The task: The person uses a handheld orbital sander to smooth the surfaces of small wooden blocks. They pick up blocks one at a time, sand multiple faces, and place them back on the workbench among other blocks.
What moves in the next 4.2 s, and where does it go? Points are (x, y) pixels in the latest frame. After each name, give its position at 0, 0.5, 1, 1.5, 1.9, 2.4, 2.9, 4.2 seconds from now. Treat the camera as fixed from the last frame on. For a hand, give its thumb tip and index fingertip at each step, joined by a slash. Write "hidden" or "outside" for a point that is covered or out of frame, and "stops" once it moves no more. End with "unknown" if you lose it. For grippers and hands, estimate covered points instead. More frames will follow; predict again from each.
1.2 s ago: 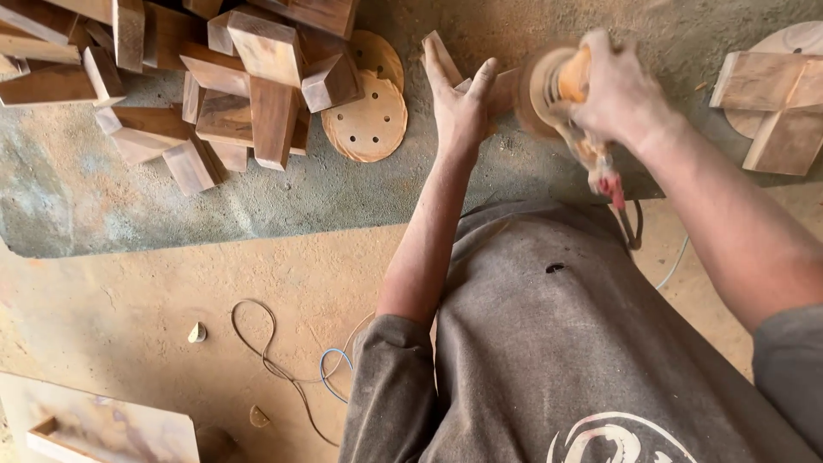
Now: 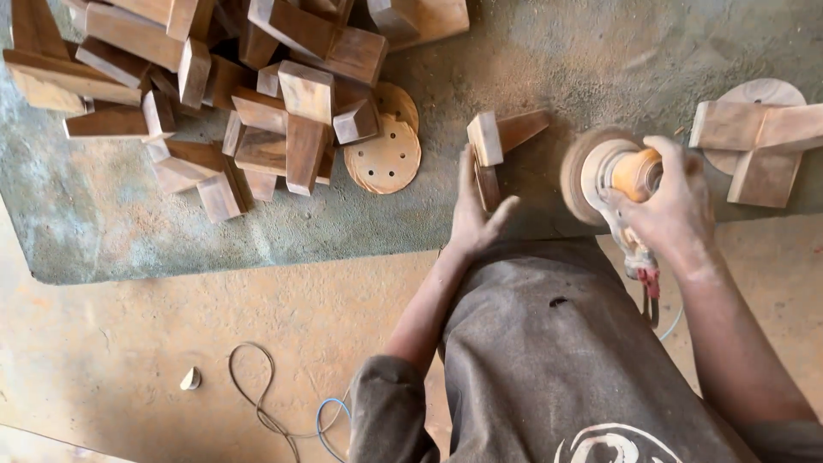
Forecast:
orange orbital sander: (617, 177) (542, 132) (521, 122) (510, 123) (557, 140) (555, 120) (529, 130) (596, 97)
wooden leg block with L-shaped base: (499, 144) (490, 156) (486, 163) (481, 160) (484, 151) (491, 148) (490, 154) (487, 144)
left hand: (513, 193)/(461, 145) (490, 115)/(461, 97) (485, 124)/(452, 101) (487, 125)/(450, 100) (483, 113)/(442, 115) (494, 114)/(446, 111) (499, 109)/(450, 102) (476, 128)/(453, 104)
right hand: (601, 199)/(647, 137) (524, 158)/(556, 90) (514, 142)/(535, 83) (526, 131)/(524, 90) (551, 153)/(577, 101) (560, 130)/(564, 103) (544, 138)/(554, 93) (577, 99)/(617, 51)

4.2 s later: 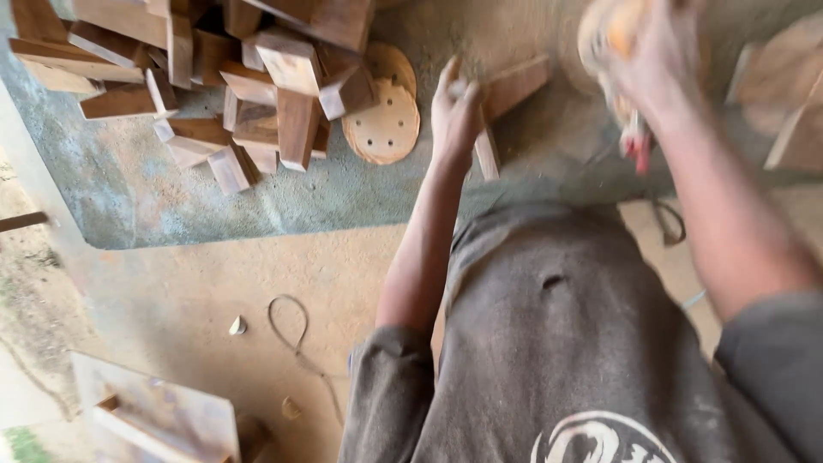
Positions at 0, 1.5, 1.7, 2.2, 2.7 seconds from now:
orange orbital sander: (620, 41) (561, 62) (564, 32) (554, 21) (641, 89)
wooden leg block with L-shaped base: (494, 103) (515, 101) (527, 96) (524, 99) (516, 93)
left hand: (480, 86)/(458, 58) (563, 133)/(505, 85) (568, 131)/(514, 83) (569, 131)/(511, 82) (558, 151)/(505, 93)
right hand: (597, 45)/outside (568, 94)/(573, 9) (572, 67)/outside (562, 50)/outside (633, 116)/(655, 28)

